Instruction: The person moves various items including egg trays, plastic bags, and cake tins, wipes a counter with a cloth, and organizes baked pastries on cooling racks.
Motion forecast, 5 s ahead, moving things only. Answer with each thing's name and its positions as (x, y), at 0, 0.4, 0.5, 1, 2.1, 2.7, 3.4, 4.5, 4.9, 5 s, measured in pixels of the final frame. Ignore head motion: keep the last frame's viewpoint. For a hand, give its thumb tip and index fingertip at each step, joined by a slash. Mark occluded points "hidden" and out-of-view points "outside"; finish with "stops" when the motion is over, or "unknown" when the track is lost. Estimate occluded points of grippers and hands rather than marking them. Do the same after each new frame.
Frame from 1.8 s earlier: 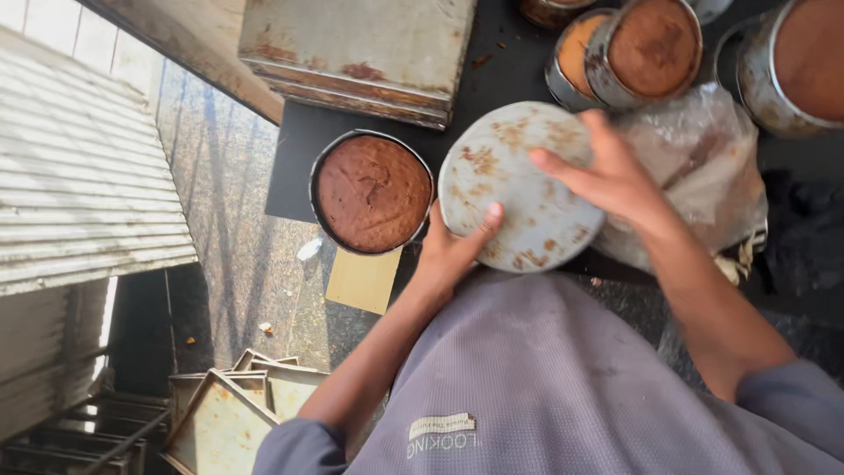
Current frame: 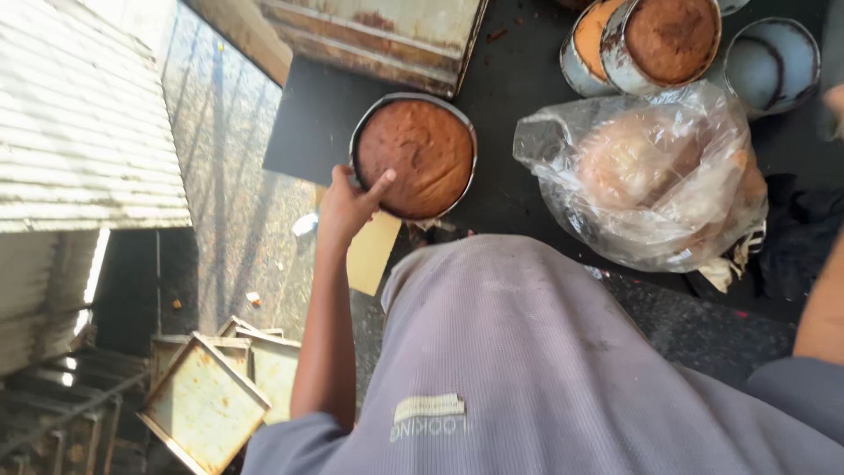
large round pale metal cake tin: hidden (722, 79) (508, 135) (441, 162) outside outside stops
large dark tin with brown cake: (414, 157) (424, 157) (383, 159) (373, 161) hidden (428, 24) stops
small pale tin with brown cake: (662, 40) (662, 40) (662, 40) (662, 40) (662, 40) (662, 40) (626, 39) outside outside outside
small tin with orange cake: (589, 47) (589, 47) (589, 47) (589, 47) (589, 47) (589, 47) (589, 47) (595, 72) stops
left hand: (393, 176)/(352, 175) (353, 153)/(357, 150) (324, 155)/(352, 147) (344, 154)/(353, 137) outside outside (523, 88)/(488, 26) outside outside outside

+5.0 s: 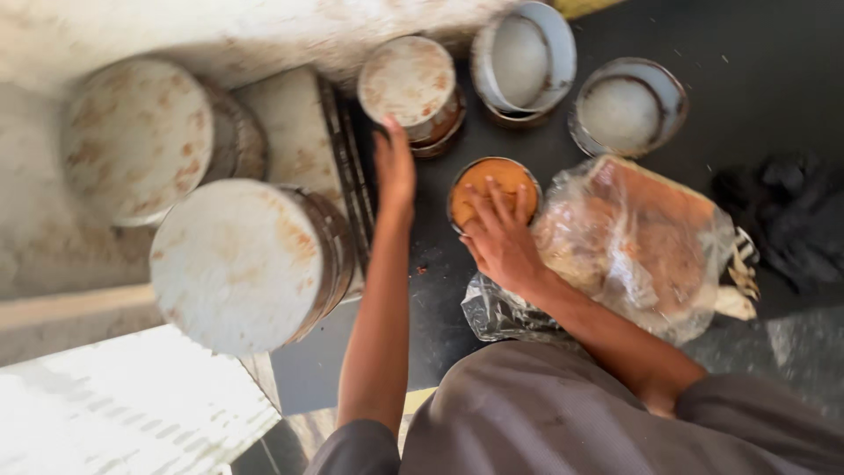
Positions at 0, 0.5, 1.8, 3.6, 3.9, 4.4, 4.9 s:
small pale tin with brown cake: (409, 86) (409, 86) (432, 125) (117, 149) stops
small rusty tin with dark cake: (440, 140) (440, 140) (418, 181) (186, 159) stops
small tin with orange cake: (493, 197) (452, 239) (418, 345) (421, 321) (455, 243) (188, 290) (223, 281)
left hand: (394, 122)/(378, 127) (425, 277)/(397, 238) (425, 345)/(378, 307) unknown
right hand: (463, 239)/(471, 227) (503, 201)/(493, 200) (461, 167)/(467, 129) (434, 357)/(407, 290) (465, 242)/(438, 214) (246, 340)/(193, 273) (367, 159)/(362, 116)

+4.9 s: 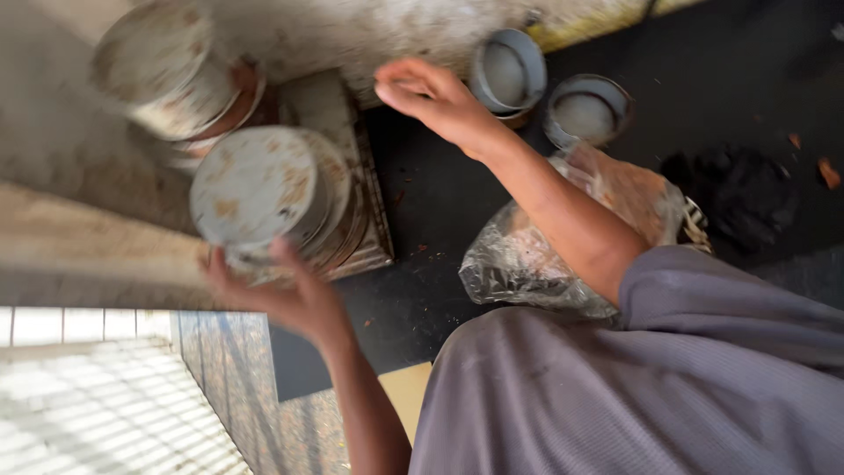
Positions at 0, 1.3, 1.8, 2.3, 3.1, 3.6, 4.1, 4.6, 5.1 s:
empty tin with dark-stained rim: (587, 112) (498, 55) (494, 59) (432, 71) (384, 96) stops
empty light grey tin: (508, 71) (508, 71) (504, 103) (441, 121) (405, 134) stops
small rust-brown tin: (512, 119) (512, 119) (503, 128) (450, 137) (416, 146) stops
clear plastic bag of cake pieces: (574, 237) (574, 237) (574, 237) (574, 237) (574, 237) (589, 216) (558, 217) (554, 246) (490, 296)
left hand: (278, 246)/(218, 254) (433, 247)/(423, 241) (461, 39)/(447, 62) (406, 63)/(399, 90) (512, 254)/(474, 224) (539, 222)/(547, 222) (611, 245)/(585, 198) (581, 221)/(551, 204) (519, 258)/(482, 243)
right hand: (397, 97)/(391, 78) (519, 82)/(545, 44) (549, 51)/(533, 53) (469, 58)/(456, 54) (669, 150)/(682, 127) (590, 242)/(581, 214) (599, 156)/(598, 140) (566, 238)/(575, 216) (491, 249)/(495, 225)

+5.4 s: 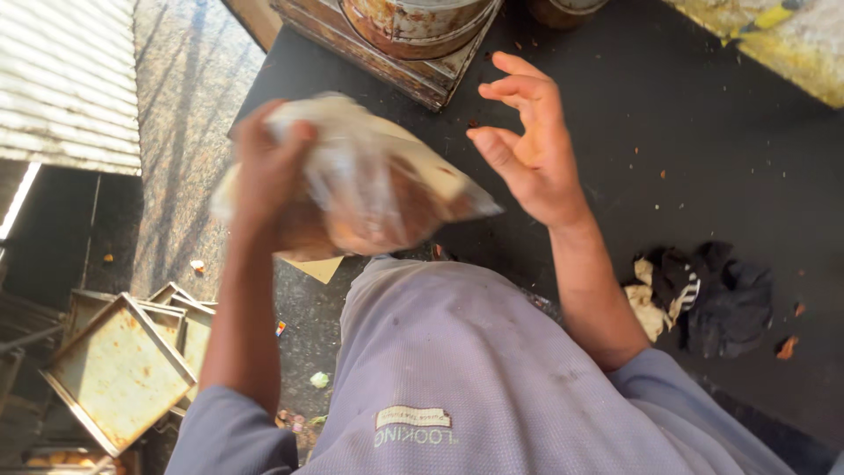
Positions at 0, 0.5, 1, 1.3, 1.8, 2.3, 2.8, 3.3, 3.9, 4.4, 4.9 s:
clear plastic bag of cake pieces: (356, 182) (324, 146) (318, 119) (390, 137) (372, 139) (353, 141) stops
black cloth: (725, 301) (725, 301) (725, 301) (723, 294) (800, 373) (803, 341) (626, 295) outside (542, 262) outside (626, 15)
black and cream patterned cloth: (662, 293) (662, 293) (662, 293) (662, 293) (655, 300) (486, 204) (435, 178) (454, 182) (420, 180) (408, 212) (419, 217)
left hand: (313, 122)/(284, 100) (293, 63)/(278, 70) (362, 51)/(327, 19) (507, 133)/(496, 111) (658, 339)/(688, 301) (507, 235)/(487, 206) (462, 201)/(429, 181) (481, 185)/(436, 189) (442, 188)/(399, 189) (429, 198)/(401, 225) (431, 197)/(407, 224)
right hand: (480, 141)/(499, 90) (522, 216)/(545, 203) (692, 289)/(740, 294) (717, 294)/(760, 282) outside (806, 344)/(819, 334) (648, 335)/(661, 322) (835, 338)/outside (565, 276)/(565, 262) outside (625, 19)/outside

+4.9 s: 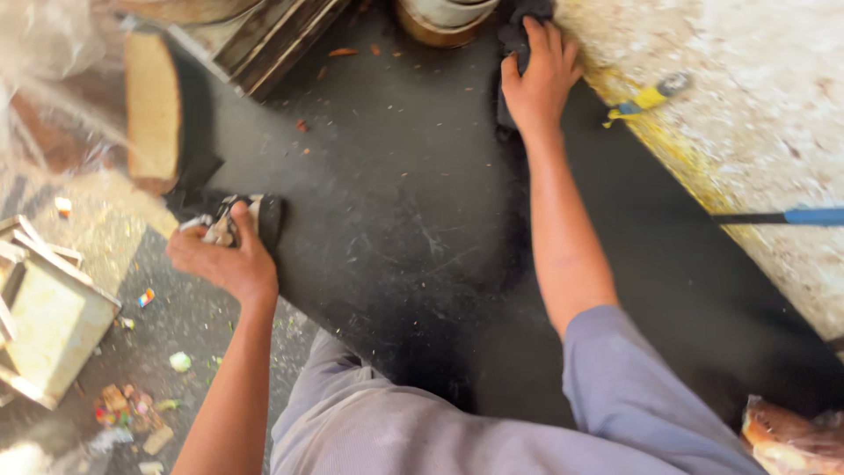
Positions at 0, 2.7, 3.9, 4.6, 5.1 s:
black cloth: (521, 53) (425, 161) outside (581, 225) outside
black and cream patterned cloth: (235, 222) (101, 369) (282, 181) (269, 183) (281, 177)
left hand: (244, 202)/(205, 228) (96, 381)/(80, 380) (307, 198)/(257, 185) (296, 192)/(245, 181) (299, 201)/(256, 186)
right hand: (513, 57)/(524, 22) (371, 184)/(371, 162) (494, 466)/(529, 465) (527, 216)/(563, 204) outside

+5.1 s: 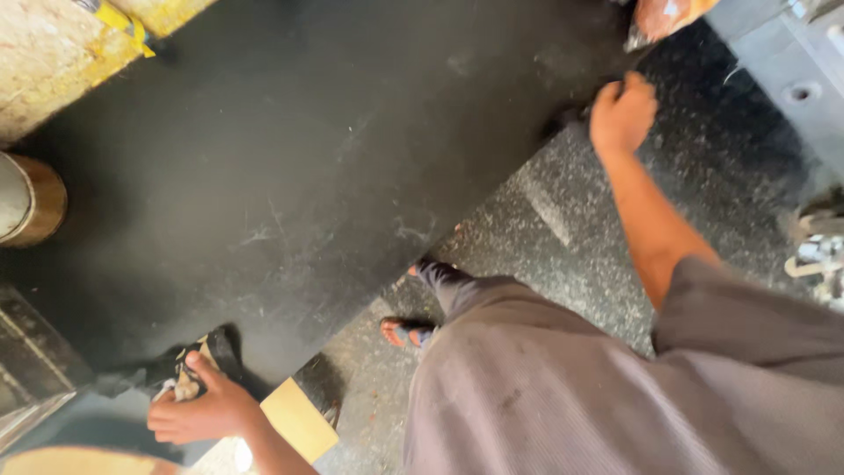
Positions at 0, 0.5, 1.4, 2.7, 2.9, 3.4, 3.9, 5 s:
black cloth: (593, 112) (176, 220) (539, 162) (839, 348) outside outside outside outside
left hand: (200, 359)/(184, 393) (199, 364)/(183, 408) (188, 355)/(169, 393) (767, 240)/(751, 216) (829, 221)/(814, 204) outside outside outside
right hand: (594, 83)/(603, 74) (198, 263)/(175, 248) (526, 181)/(530, 158) outside outside outside outside outside

